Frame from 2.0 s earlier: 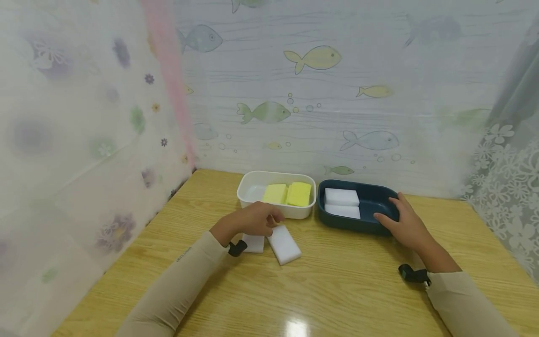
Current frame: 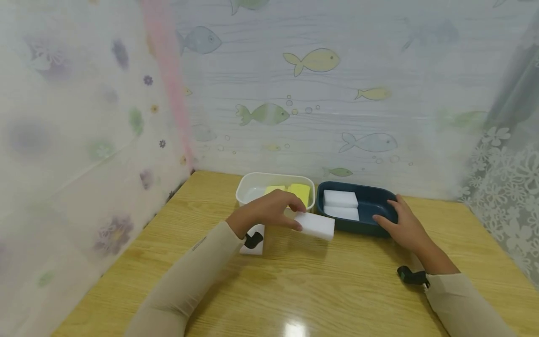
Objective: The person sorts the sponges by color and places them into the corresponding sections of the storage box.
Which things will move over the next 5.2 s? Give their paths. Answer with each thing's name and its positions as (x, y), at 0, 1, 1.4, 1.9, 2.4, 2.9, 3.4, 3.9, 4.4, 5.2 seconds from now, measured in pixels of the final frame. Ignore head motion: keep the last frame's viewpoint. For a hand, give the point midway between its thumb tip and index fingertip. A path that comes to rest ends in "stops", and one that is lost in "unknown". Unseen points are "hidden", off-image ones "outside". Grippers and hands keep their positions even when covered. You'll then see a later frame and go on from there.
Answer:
white rectangular sponge: (314, 225) (335, 204) (343, 205) (344, 210) (344, 211) (345, 212) (345, 213) (344, 212) stops
left hand: (301, 222) (323, 205) (330, 205) (334, 210) (334, 212) (334, 213) (335, 213) (331, 210) (322, 200) (291, 207)

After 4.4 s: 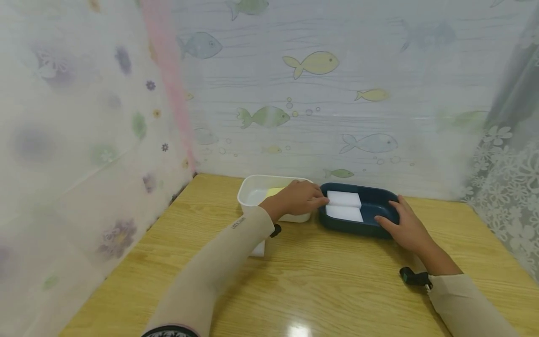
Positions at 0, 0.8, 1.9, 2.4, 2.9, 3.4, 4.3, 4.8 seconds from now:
white rectangular sponge: (259, 249) (259, 249) (254, 239) (254, 239) (261, 241) (263, 239) (278, 225) (293, 210)
left hand: (324, 202) (293, 211) (258, 231) (255, 232) (259, 232) (260, 228) (268, 217) (283, 203)

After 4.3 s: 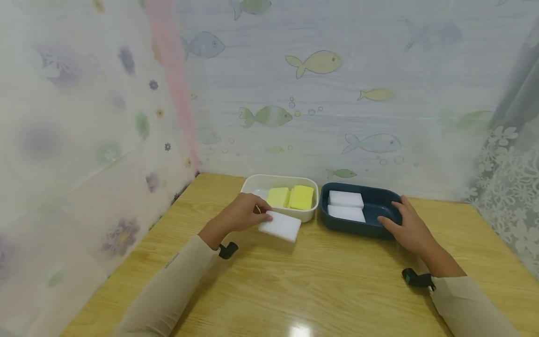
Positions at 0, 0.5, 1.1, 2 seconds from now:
white rectangular sponge: (280, 226) (295, 211) (319, 198) (346, 198)
left hand: (270, 217) (285, 203) (307, 191) (331, 194)

